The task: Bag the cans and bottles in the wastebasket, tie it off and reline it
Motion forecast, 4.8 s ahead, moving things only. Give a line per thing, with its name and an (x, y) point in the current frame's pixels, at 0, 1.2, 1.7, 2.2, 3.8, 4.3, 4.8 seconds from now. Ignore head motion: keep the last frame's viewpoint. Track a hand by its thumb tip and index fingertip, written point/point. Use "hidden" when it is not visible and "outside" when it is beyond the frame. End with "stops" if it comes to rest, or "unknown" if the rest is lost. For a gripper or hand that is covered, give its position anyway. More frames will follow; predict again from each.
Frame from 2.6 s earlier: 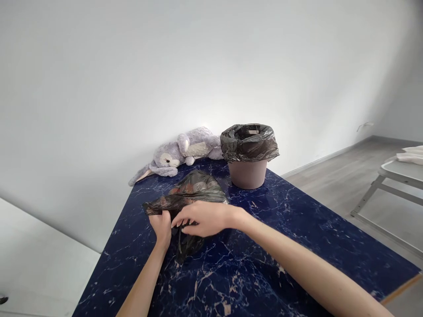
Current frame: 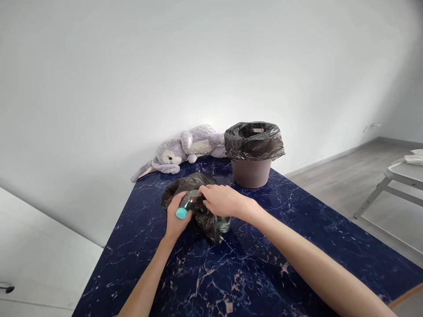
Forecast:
loose black plastic bag: (200, 208) (186, 226) (188, 228) (197, 230) (196, 233) (195, 236) (198, 238)
clear plastic bottle with teal cap: (192, 202) (124, 214) (118, 215) (112, 217) stops
clear plastic bottle with teal cap: hidden hidden hidden (209, 190) (128, 228) (134, 229) (125, 226)
left hand: (191, 206)/(191, 192) (124, 188)/(116, 193) (134, 185)/(126, 179) (211, 205)/(207, 183) (138, 207)/(117, 198) (136, 208)/(121, 203) (181, 234)/(186, 233)
right hand: (208, 199)/(203, 197) (214, 205)/(214, 200) (217, 214)/(210, 195) (209, 185)/(213, 185) (212, 214)/(211, 208) (197, 216)/(193, 216) (199, 219)/(196, 219)

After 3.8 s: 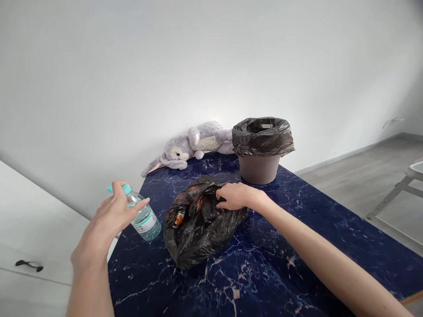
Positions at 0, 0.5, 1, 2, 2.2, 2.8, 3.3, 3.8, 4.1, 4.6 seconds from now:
loose black plastic bag: (204, 224) (203, 226) (206, 228) (211, 216) (211, 216) (213, 219) (211, 215) (208, 224) (204, 221) (204, 221)
orange soda can: hidden hidden hidden (203, 195) (205, 192) (200, 191) (158, 199) (116, 255) (122, 250) (119, 254)
orange soda can: (179, 217) (179, 217) (179, 217) (179, 217) (179, 217) (179, 217) (179, 217) (179, 217) (179, 212) (174, 205)
left hand: (150, 197)/(131, 189) (148, 199)/(135, 193) (190, 223)/(195, 223) (187, 209)/(188, 192) (188, 208)/(188, 193) (207, 200)/(203, 183) (170, 202)/(153, 173) (127, 248)/(102, 244) (132, 243)/(107, 243) (123, 259)/(99, 260)
right hand: (219, 206)/(218, 201) (205, 208)/(201, 208) (206, 211)/(204, 211) (209, 203)/(207, 194) (210, 198)/(208, 185) (199, 179)/(203, 180) (210, 186)/(212, 183) (192, 217)/(192, 222) (190, 210)/(182, 209) (189, 208)/(179, 203)

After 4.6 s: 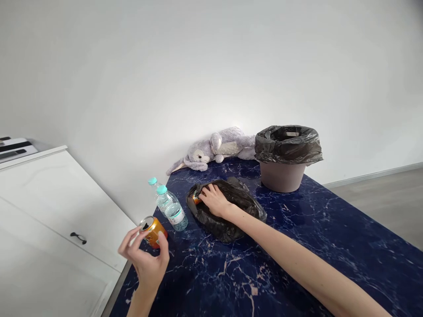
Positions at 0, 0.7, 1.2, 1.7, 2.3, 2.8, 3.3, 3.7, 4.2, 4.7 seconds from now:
loose black plastic bag: (227, 210) (231, 220) (234, 222) (237, 221) (240, 224) (235, 220) (249, 227) (266, 235) (326, 279) (384, 314)
orange soda can: (198, 199) (206, 205) (211, 210) (220, 204) (201, 205) (169, 239) (174, 237) stops
left hand: (161, 234)/(147, 231) (234, 240)/(233, 241) (214, 224)/(216, 227) (208, 226)/(208, 225) (220, 226)/(221, 225) (228, 232)/(229, 223) unknown
right hand: (210, 204)/(202, 198) (216, 199)/(215, 201) (218, 211)/(203, 200) (225, 216)/(211, 201) (193, 212)/(195, 199) (156, 250)/(169, 237) (192, 228)/(193, 212) (277, 212)/(275, 212) (361, 223)/(357, 219) (342, 251)/(326, 236)

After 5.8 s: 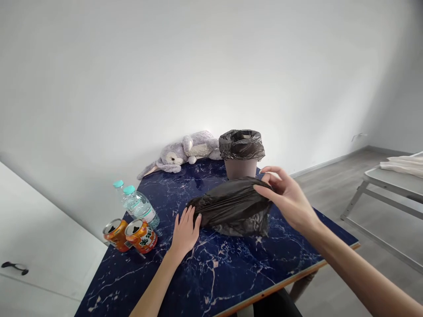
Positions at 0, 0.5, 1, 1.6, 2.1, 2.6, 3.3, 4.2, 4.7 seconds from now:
loose black plastic bag: (233, 209) (234, 221) (236, 220) (234, 205) (211, 215) (223, 200) (245, 222) (235, 219) (233, 215)
left hand: (201, 217)/(197, 207) (198, 216)/(199, 208) (201, 220)/(198, 209) (199, 218)/(202, 220) unknown
right hand: (256, 186)/(260, 175) (244, 206)/(238, 195) (237, 228)/(236, 210) (267, 198)/(265, 194) (251, 206)/(269, 177) (256, 176)/(259, 181) (278, 224)/(273, 225) (232, 216)/(228, 204) (201, 244)/(198, 234)

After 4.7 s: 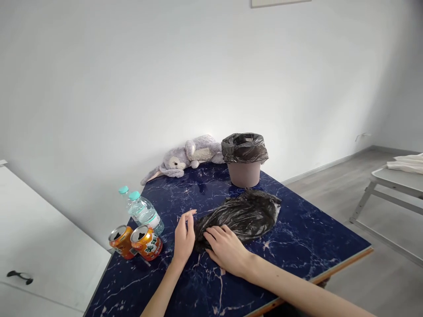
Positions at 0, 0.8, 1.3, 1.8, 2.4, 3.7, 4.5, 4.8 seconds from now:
loose black plastic bag: (239, 218) (246, 220) (246, 217) (233, 232) (239, 235) (276, 199) stops
left hand: (191, 215)/(196, 212) (193, 216)/(199, 218) (202, 221)/(205, 222) (225, 249)/(210, 209) (217, 229)/(208, 210) (215, 235)/(216, 222) stops
right hand: (208, 249)/(204, 239) (246, 231)/(239, 206) (238, 244)/(233, 222) (243, 240)/(243, 247) (221, 257)/(220, 228) (228, 212)/(223, 206) (230, 214)/(222, 206) (230, 214)/(222, 200)

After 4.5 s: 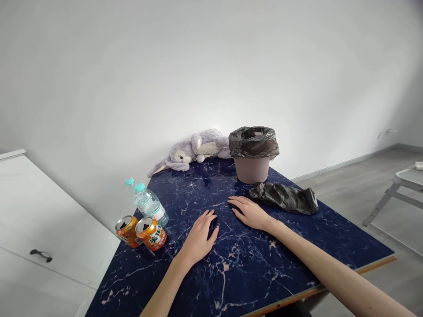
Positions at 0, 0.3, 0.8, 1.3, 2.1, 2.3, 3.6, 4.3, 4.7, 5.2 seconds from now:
mauve wastebasket with black liner: (253, 155) (253, 155) (253, 155) (253, 155) (253, 155) (253, 155) (253, 155) (248, 157) (225, 173) (216, 186)
left hand: (217, 229)/(220, 217) (218, 229)/(220, 216) (218, 228)/(220, 216) (218, 228)/(219, 216) (218, 228)/(219, 216) (218, 228)/(219, 216) (216, 230)/(218, 218) (215, 231)/(217, 219) (216, 230)/(220, 223) (224, 241)/(231, 241)
right hand: (234, 209)/(226, 201) (234, 209)/(227, 195) (234, 209)/(227, 199) (234, 209)/(227, 200) (234, 209)/(227, 200) (234, 209)/(227, 202) (230, 199)/(220, 189) (242, 146)/(247, 142) (227, 164)/(230, 158) (255, 198)/(252, 191)

